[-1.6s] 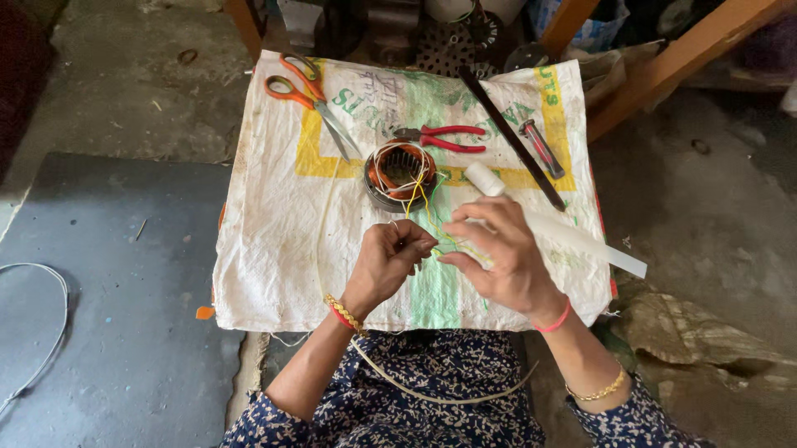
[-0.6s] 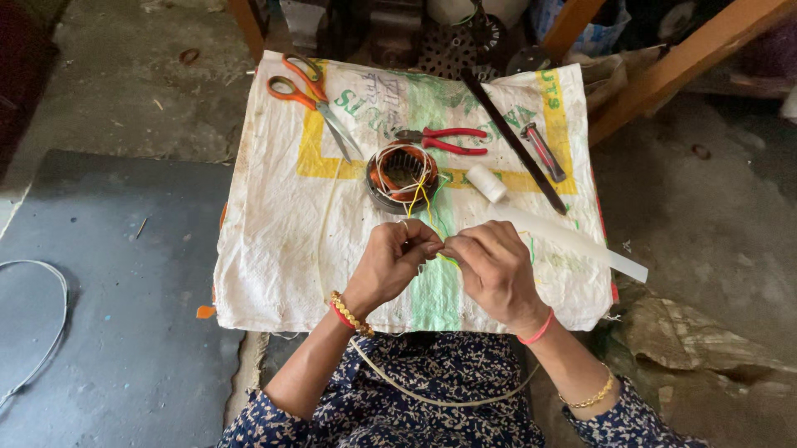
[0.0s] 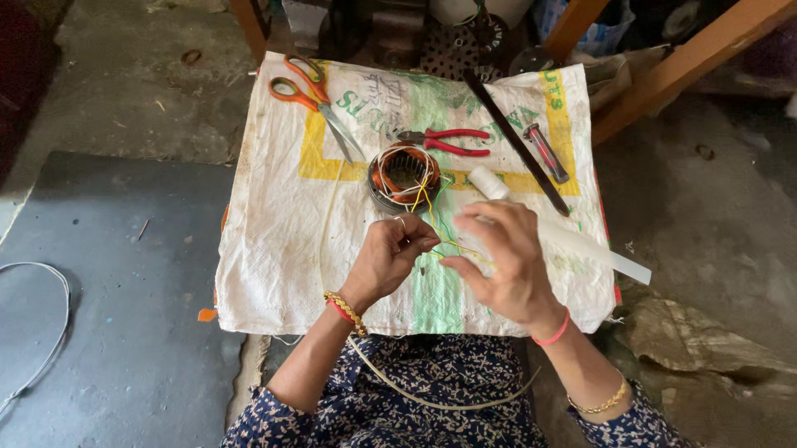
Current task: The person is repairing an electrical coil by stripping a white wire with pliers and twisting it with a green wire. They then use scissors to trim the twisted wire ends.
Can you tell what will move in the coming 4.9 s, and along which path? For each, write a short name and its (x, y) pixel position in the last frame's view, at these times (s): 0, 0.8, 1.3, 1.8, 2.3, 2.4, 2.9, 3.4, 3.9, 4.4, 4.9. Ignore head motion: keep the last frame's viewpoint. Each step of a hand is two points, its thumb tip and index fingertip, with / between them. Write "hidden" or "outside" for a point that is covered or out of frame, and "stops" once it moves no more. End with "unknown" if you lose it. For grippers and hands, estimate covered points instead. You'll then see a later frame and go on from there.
left hand: (432, 240)/(432, 241) (432, 239)/(433, 240) (433, 236)/(431, 235) (426, 232)/(428, 232) (426, 233)/(426, 233) (423, 230)/(423, 230) (424, 235)/(424, 234) (423, 231)/(423, 231) (425, 232)/(428, 232) (420, 235)/(419, 235) (418, 233)/(417, 231)
right hand: (450, 261)/(464, 227) (450, 258)/(471, 217) (456, 236)/(461, 250) (444, 245)/(446, 222) (462, 222)/(464, 250) (471, 215)/(461, 240) (455, 239)/(458, 237) (491, 233)/(508, 197) (465, 219)/(469, 248) (447, 241)/(452, 225) (470, 218)/(473, 252)

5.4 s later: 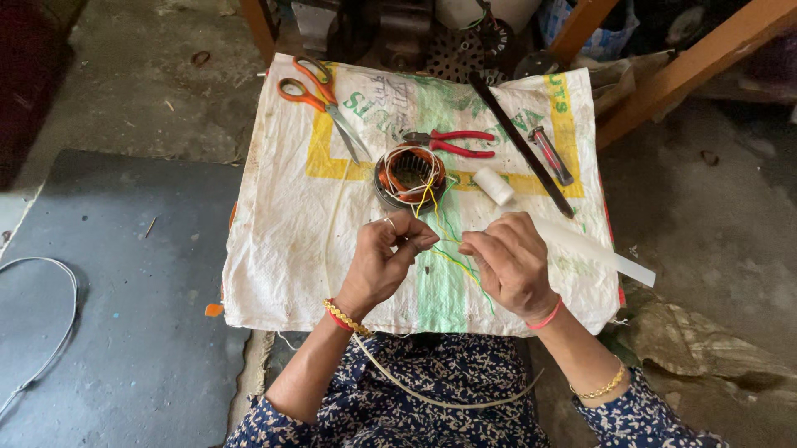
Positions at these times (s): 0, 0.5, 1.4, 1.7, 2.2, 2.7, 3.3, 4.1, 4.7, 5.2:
short thin wire: (447, 240) (444, 243) (447, 248) (448, 249) (444, 255) (448, 259) (449, 252) (453, 271) (444, 246) (448, 257)
left hand: (427, 238)/(428, 238) (430, 257)/(419, 241) (427, 262)/(437, 251) (436, 255)/(436, 254) (431, 257)/(432, 255) (441, 262)/(440, 264) (429, 263)/(434, 252) (445, 281)/(453, 281) (437, 271)/(440, 254) (445, 268)/(442, 267)
right hand: (460, 246)/(468, 237) (463, 224)/(476, 254) (452, 233)/(472, 264) (503, 219)/(489, 206) (453, 253)/(474, 255) (472, 260)/(485, 215) (459, 246)/(471, 262) (458, 275)/(462, 267) (447, 238)/(460, 259) (444, 254)/(456, 254)

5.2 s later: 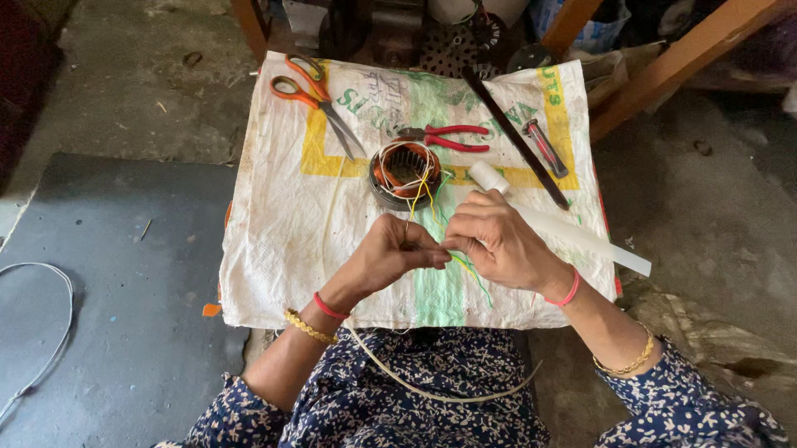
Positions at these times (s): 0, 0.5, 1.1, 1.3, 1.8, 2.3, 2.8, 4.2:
orange-handled scissors: (324, 106) (324, 106) (324, 106) (324, 106) (324, 106) (324, 106) (314, 101) (464, 246)
short thin wire: (446, 251) (438, 256) (439, 264) (443, 259) (439, 258) (335, 176) (320, 180) (471, 213)
left hand: (443, 262)/(441, 261) (434, 277)/(429, 271) (434, 277)/(430, 272) (441, 274)/(437, 270) (432, 271)/(429, 268) (332, 189)/(331, 193) (319, 188)/(322, 195) (469, 212)/(465, 210)
right hand: (442, 248)/(454, 247) (440, 245)/(454, 244) (447, 272)/(435, 255) (449, 250)/(453, 244) (436, 234)/(443, 228) (355, 111)/(371, 100) (328, 123)/(338, 113) (497, 237)/(507, 205)

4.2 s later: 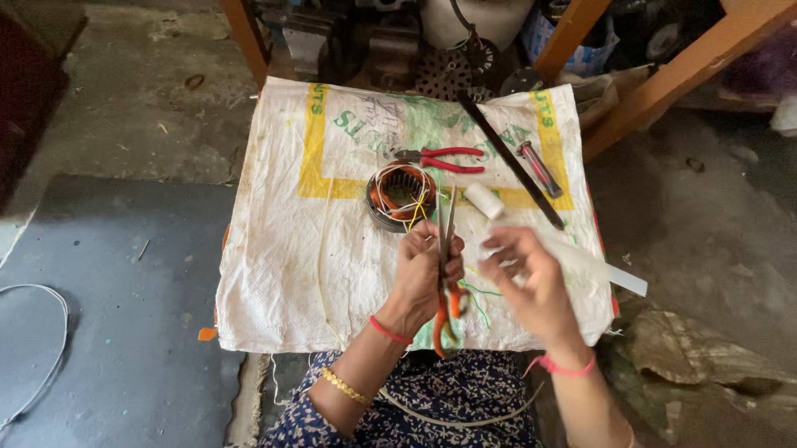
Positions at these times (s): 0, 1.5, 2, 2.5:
orange-handled scissors: (445, 271) (533, 314) (523, 280) (528, 256)
short thin wire: (453, 236) (480, 229) (486, 226) (493, 223)
left hand: (451, 236)/(447, 234) (472, 239)/(466, 243) (475, 241)/(471, 242) (482, 233)/(477, 228)
right hand: (478, 261)/(486, 229) (518, 367)/(511, 314) (546, 319)/(526, 298) (534, 307)/(529, 274)

